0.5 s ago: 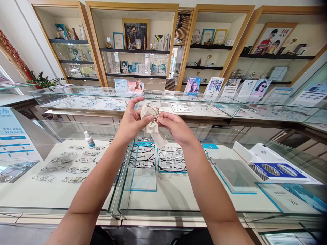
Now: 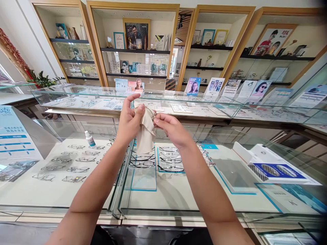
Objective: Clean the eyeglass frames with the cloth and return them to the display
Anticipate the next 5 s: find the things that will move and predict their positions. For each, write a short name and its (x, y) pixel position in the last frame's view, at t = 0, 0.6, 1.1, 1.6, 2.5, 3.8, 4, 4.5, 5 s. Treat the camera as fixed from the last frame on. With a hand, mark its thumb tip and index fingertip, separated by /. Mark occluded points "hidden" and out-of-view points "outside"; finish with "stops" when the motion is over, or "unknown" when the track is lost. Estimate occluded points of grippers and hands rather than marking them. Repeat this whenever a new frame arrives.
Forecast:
beige cleaning cloth: (146, 131) (133, 128) (137, 118) (131, 118) (125, 114) stops
thin gold-rimmed eyeglasses: (152, 116) (165, 122) (161, 120) (161, 111) (157, 101) (155, 100) stops
left hand: (146, 105)/(141, 97) (131, 106)/(132, 105) (159, 124)/(153, 102) (158, 122)/(144, 101) (144, 107)/(135, 93) (146, 105)/(136, 95) (146, 104)/(135, 94) (145, 104)/(135, 96) (147, 106)/(132, 96)
right hand: (152, 119)/(157, 125) (166, 112)/(166, 117) (164, 117)/(167, 123) (175, 114)/(174, 108) (170, 108)/(180, 92) (169, 110)/(180, 95) (168, 111)/(179, 95) (169, 110)/(177, 97) (167, 110)/(174, 98)

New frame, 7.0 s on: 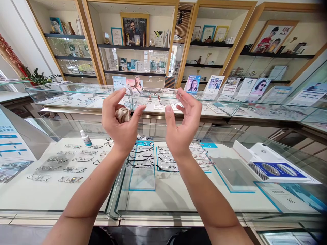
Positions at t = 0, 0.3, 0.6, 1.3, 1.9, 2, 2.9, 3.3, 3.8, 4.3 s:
beige cleaning cloth: (123, 115) (127, 116) (128, 116) (125, 118) (125, 119) (126, 119) (128, 117) stops
thin gold-rimmed eyeglasses: (154, 97) (155, 97) (153, 97) (149, 98) (151, 98) (151, 99) (150, 100) (153, 102) stops
left hand: (144, 106)/(126, 91) (145, 107)/(127, 92) (149, 109)/(128, 92) (145, 108)/(119, 94) (146, 110)/(120, 94) (146, 109)/(121, 93) (145, 107)/(124, 94) (149, 108)/(128, 94) (150, 108)/(129, 93) (149, 105)/(128, 91)
right hand: (169, 109)/(180, 91) (169, 113)/(185, 94) (168, 113)/(184, 94) (162, 110)/(173, 96) (164, 112)/(176, 95) (164, 112)/(177, 95) (179, 104)/(180, 97) (180, 102)/(181, 98) (179, 102)/(180, 99) (179, 106)/(177, 100)

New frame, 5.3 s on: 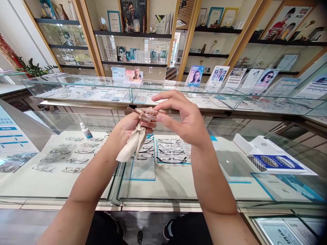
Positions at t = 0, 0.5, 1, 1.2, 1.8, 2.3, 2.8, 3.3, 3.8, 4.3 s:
beige cleaning cloth: (133, 142) (105, 158) (77, 174) (70, 178) (68, 173) stops
thin gold-rimmed eyeglasses: (146, 114) (155, 112) (163, 132) (163, 133) (163, 135) hidden hidden hidden hidden hidden
black-rimmed eyeglasses: (143, 157) (143, 157) (143, 157) (143, 157) (143, 157) (143, 157) (144, 155) (146, 127) (151, 133) (153, 134)
left hand: (156, 111)/(158, 111) (116, 123)/(116, 122) unknown
right hand: (154, 115)/(152, 114) (162, 112)/(162, 114) (167, 129)/(166, 132) (166, 131)/(166, 134) (166, 133)/(166, 135) (165, 130)/(167, 127) unknown

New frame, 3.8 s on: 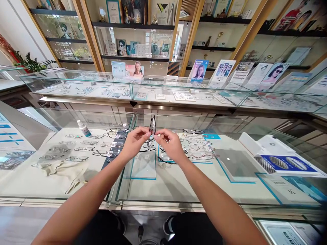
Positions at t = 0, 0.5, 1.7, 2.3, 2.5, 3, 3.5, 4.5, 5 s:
black-rimmed eyeglasses: (152, 131) (154, 133) (145, 127) (147, 127) (150, 128) (153, 132) (153, 134) (168, 125) (168, 125)
small white spray bottle: (84, 129) (84, 129) (84, 129) (84, 129) (84, 129) (84, 129) (84, 129) (82, 130) (117, 119)
left hand: (152, 134)/(150, 135) (154, 135)/(151, 136) (146, 130)/(145, 130) (145, 130)/(145, 130) (147, 131)/(148, 132) (152, 135)/(150, 137) (150, 133)/(151, 136) (95, 120)/(91, 120) (118, 115)/(120, 117)
right hand: (154, 136)/(155, 137) (156, 135)/(158, 138) (147, 148)/(144, 131) (151, 143)/(154, 124) (162, 133)/(167, 116) (150, 142)/(150, 134) (148, 142)/(146, 137) (164, 129)/(158, 126) (165, 129)/(158, 129)

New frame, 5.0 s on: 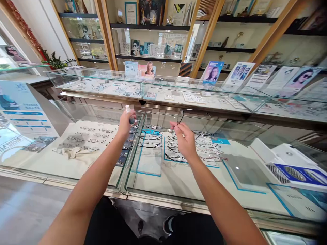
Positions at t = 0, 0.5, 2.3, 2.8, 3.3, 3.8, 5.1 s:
beige cleaning cloth: (78, 155) (78, 155) (78, 155) (78, 155) (78, 155) (77, 164) (137, 178)
black-rimmed eyeglasses: (178, 124) (169, 129) (176, 124) (174, 124) (175, 124) (174, 125) (177, 124)
small white spray bottle: (130, 115) (148, 127) (98, 119) (98, 121) (99, 122) stops
left hand: (132, 111)/(133, 113) (144, 113)/(152, 129) (111, 109)/(108, 108) (105, 120)/(102, 117) unknown
right hand: (175, 127)/(168, 127) (167, 130)/(163, 134) (177, 123)/(169, 126) (176, 124)/(168, 126) (175, 124)/(169, 126) (174, 125)/(168, 127) (179, 123)/(171, 125)

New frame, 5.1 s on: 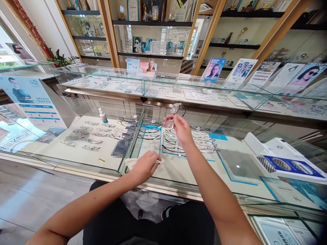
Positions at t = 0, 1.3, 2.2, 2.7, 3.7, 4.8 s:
beige cleaning cloth: (137, 164) (150, 142) (135, 141) (154, 155) (155, 109) (159, 113)
black-rimmed eyeglasses: (173, 116) (175, 115) (172, 116) (172, 116) (181, 79) (168, 84)
left hand: (158, 163)/(160, 163) (153, 134)/(150, 134) (139, 126)/(135, 127) (160, 155)/(157, 153) (159, 89)/(151, 90) (165, 92)/(155, 93)
right hand: (174, 115)/(167, 118) (175, 114)/(169, 117) (174, 115)/(167, 118) (173, 116)/(166, 119) (188, 71)/(177, 83) (168, 85)/(163, 92)

